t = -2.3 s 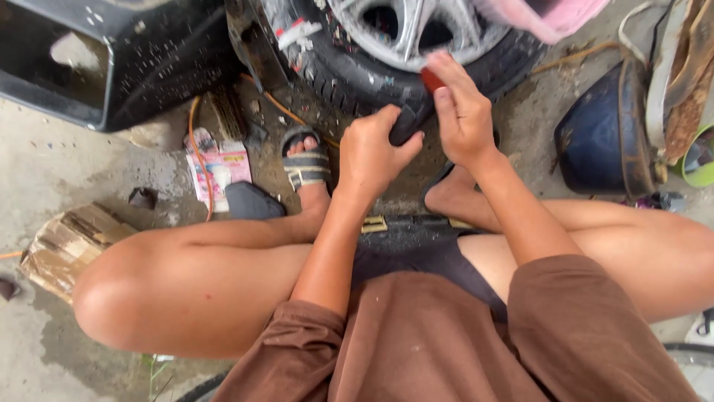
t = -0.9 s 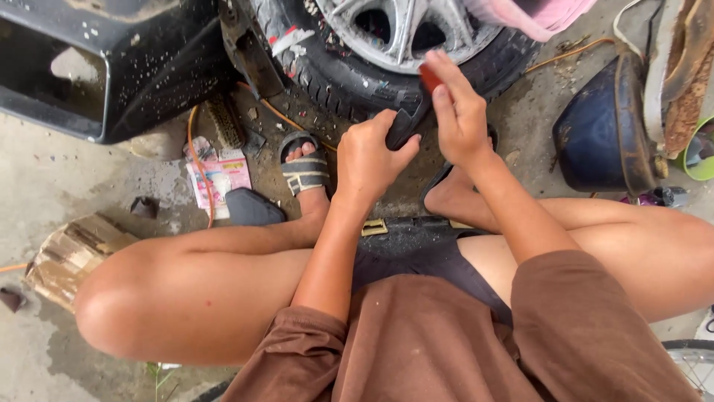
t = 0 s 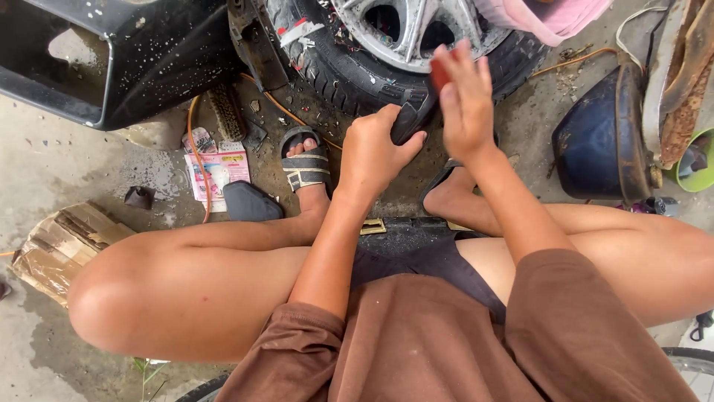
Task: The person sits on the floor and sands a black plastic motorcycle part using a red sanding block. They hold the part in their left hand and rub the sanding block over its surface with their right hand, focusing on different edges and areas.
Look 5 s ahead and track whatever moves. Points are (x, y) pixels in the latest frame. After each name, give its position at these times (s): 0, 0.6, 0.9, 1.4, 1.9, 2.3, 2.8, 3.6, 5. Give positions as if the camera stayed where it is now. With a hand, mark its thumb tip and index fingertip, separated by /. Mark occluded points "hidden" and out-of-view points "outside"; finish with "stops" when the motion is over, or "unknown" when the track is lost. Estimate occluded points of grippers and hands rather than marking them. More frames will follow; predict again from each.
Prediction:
red sanding pad: (441, 74) (429, 99) (428, 100) (425, 98) (439, 93) (426, 89) (431, 83) (425, 98) (454, 68)
left hand: (420, 133)/(401, 122) (419, 140)/(399, 137) (419, 137)/(398, 137) (418, 140)/(396, 141) (426, 140)/(410, 132) (417, 137)/(402, 126) (423, 136)/(407, 113) (420, 130)/(399, 128) (425, 135)/(406, 110)
right hand: (447, 86)/(439, 51) (430, 121)/(426, 79) (432, 126)/(420, 86) (430, 121)/(419, 85) (441, 118)/(429, 82) (432, 105)/(426, 67) (435, 102)/(430, 65) (426, 118)/(416, 83) (457, 86)/(452, 52)

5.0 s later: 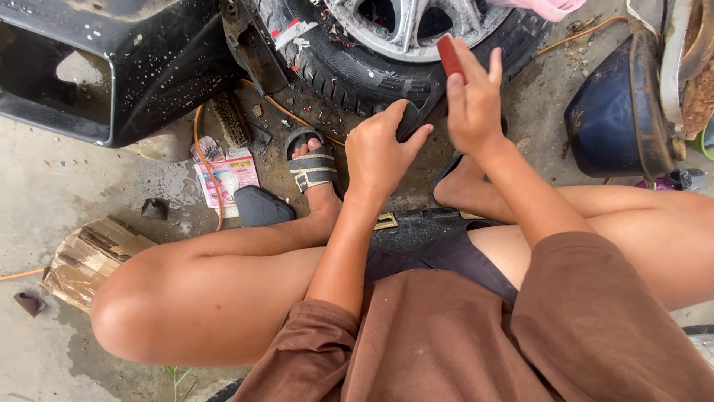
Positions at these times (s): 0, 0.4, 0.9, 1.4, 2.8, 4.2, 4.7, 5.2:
black plastic motorcycle part: (423, 112) (408, 117) (411, 114) (408, 117) (408, 114) (411, 123) stops
red sanding pad: (450, 58) (424, 99) (427, 93) (427, 99) (430, 95) (430, 102) (428, 98) (431, 96)
left hand: (426, 128)/(404, 104) (422, 129)/(402, 119) (422, 126)/(400, 124) (420, 127)/(400, 123) (417, 129)/(402, 104) (422, 138)/(407, 134) (418, 135)/(403, 130) (421, 137)/(411, 105)
right hand: (454, 76)/(447, 41) (431, 114)/(412, 84) (431, 111)/(413, 83) (432, 119)/(413, 90) (424, 118)/(415, 90) (426, 107)/(427, 109) (421, 102)/(425, 110) (422, 96)/(429, 98)

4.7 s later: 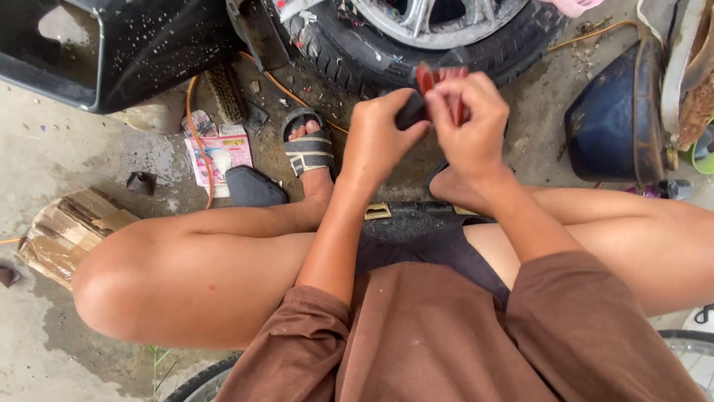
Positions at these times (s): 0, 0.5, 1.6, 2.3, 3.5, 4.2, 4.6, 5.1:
black plastic motorcycle part: (416, 106) (419, 108) (432, 108) (429, 101) (432, 105) (429, 109) (419, 112) (419, 112)
red sanding pad: (440, 86) (443, 84) (457, 74) (453, 66) (453, 55) (442, 65) (439, 80) (440, 78)
left hand: (424, 125)/(410, 118) (427, 127)/(419, 92) (434, 134)/(429, 98) (431, 124)/(417, 95) (436, 125)/(421, 104) (433, 126)/(414, 111) stops
right hand: (432, 90)/(435, 99) (433, 84)/(440, 87) (459, 72)/(461, 102) (460, 73)/(464, 78) (461, 69)/(457, 36) (456, 76)/(443, 64) (437, 98)/(422, 83) (437, 96)/(423, 92)

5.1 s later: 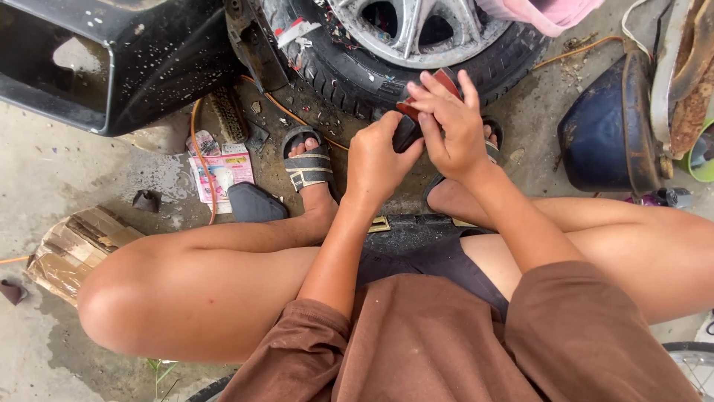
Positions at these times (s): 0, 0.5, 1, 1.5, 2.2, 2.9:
red sanding pad: (426, 95) (426, 93) (423, 95) (424, 95) (423, 90) (424, 71)
right hand: (424, 112)/(411, 109) (423, 109)/(415, 110) (420, 109)/(413, 108) (425, 107)/(416, 109) (423, 101)/(411, 97) (434, 83)/(423, 59)

